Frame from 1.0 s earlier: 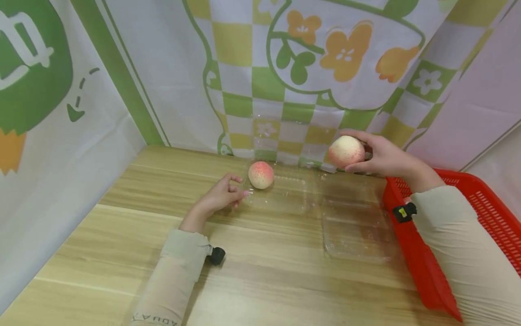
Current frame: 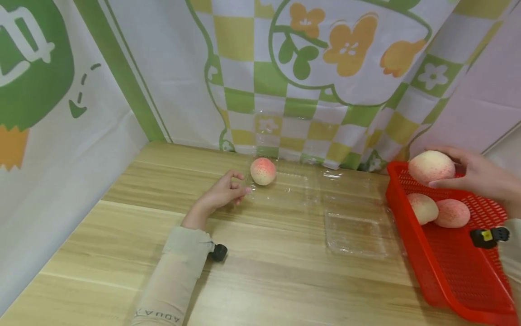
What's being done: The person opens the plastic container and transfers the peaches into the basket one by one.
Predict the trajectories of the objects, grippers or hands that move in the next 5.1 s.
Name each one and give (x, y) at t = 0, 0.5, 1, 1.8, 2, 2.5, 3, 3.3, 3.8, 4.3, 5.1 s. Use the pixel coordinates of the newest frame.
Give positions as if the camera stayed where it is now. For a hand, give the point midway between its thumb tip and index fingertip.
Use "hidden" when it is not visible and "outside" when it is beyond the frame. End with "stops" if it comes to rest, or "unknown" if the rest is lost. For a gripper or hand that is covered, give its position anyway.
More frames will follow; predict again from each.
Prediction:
pale yellow-pink peach: (431, 168) (438, 197) (442, 220) (432, 235) (431, 236) (430, 237) (433, 243) stops
right hand: (414, 168) (421, 194) (424, 214) (410, 229) (410, 229) (407, 229) (411, 212) (415, 190) (391, 159) (335, 150) (274, 167)

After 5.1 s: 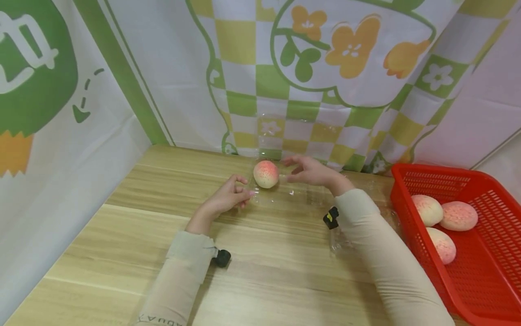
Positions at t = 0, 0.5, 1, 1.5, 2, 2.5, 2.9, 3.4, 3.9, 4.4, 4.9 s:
red-blushed peach: (266, 174) (266, 174) (264, 180) (264, 185) (267, 184) (273, 179) (281, 176) (294, 171) (313, 162) (349, 152) (388, 162)
right hand: (276, 170) (264, 173) (256, 179) (255, 184) (257, 183) (263, 177) (269, 175) (283, 171) (300, 161) (333, 150) (373, 160)

